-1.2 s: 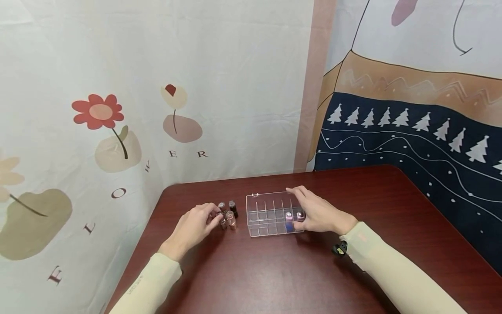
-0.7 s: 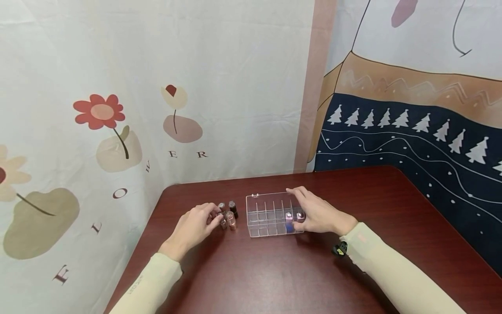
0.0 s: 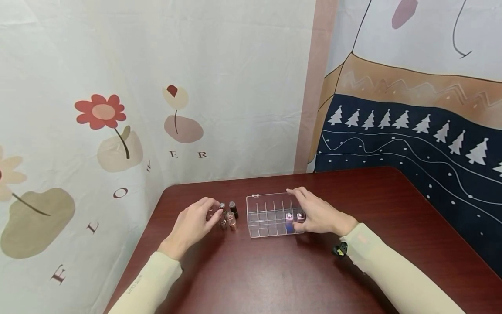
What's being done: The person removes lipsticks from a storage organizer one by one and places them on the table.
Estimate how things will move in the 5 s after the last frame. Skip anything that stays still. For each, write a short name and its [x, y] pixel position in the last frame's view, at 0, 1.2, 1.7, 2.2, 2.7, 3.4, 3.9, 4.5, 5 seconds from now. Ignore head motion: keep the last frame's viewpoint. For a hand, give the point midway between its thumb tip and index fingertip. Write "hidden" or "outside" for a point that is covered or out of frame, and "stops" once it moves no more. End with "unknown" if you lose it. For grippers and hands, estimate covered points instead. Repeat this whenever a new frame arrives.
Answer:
pink and blue gradient lipstick: [289, 222] [289, 222] [289, 222] [289, 222] [289, 222] [291, 218] [286, 213] [271, 205] [258, 201]
left hand: [213, 211] [258, 210] [274, 214] [284, 216] [283, 218] [284, 212] [278, 208] [262, 203] [249, 199]

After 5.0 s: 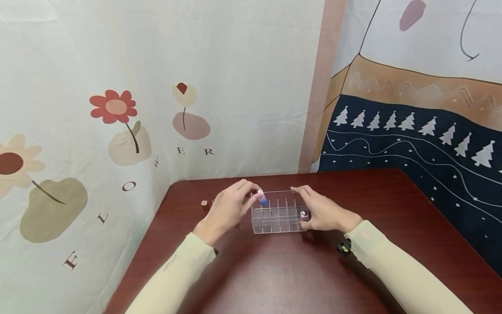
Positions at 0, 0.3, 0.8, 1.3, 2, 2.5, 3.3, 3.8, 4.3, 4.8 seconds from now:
pink and blue gradient lipstick: [263, 198] [256, 196] [242, 195] [226, 196] [216, 199] [213, 204] [216, 214] stops
left hand: [254, 195] [246, 192] [232, 192] [215, 193] [205, 196] [203, 201] [206, 210] [206, 214] stops

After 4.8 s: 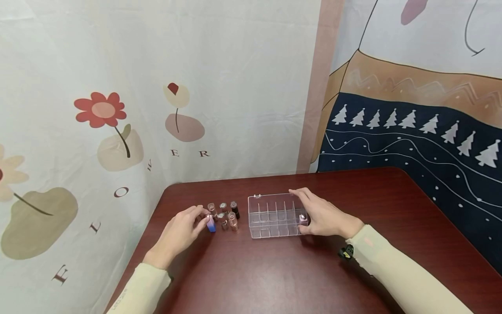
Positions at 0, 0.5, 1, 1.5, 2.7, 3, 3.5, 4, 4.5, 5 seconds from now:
left hand: [201, 220] [201, 217] [205, 212] [219, 210] [262, 212] [272, 212] [286, 215] [293, 216] stops

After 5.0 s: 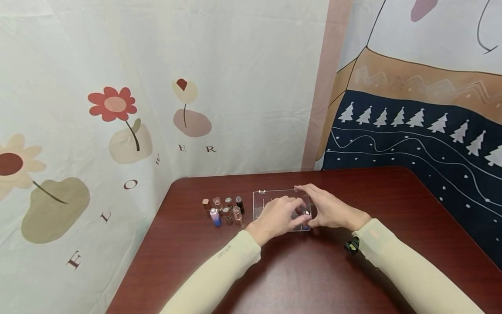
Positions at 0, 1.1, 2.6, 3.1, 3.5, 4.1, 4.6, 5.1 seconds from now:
pink and blue gradient lipstick: [307, 216] [307, 218] [299, 208] [287, 205] [278, 203] [262, 202] [247, 200] [232, 199]
left hand: [300, 214] [300, 213] [292, 203] [280, 201] [270, 200] [252, 198] [236, 196] [220, 195]

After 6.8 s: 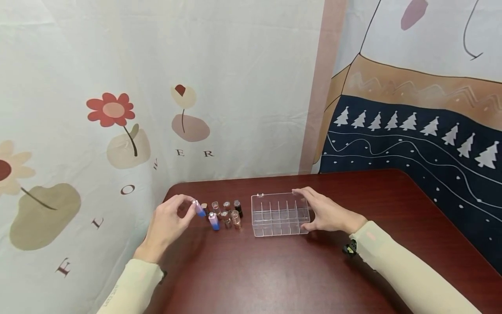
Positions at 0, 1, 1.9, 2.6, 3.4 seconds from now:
pink and blue gradient lipstick: [199, 209] [203, 219] [205, 222] stops
left hand: [187, 205] [192, 215] [194, 218] [194, 218] [199, 206]

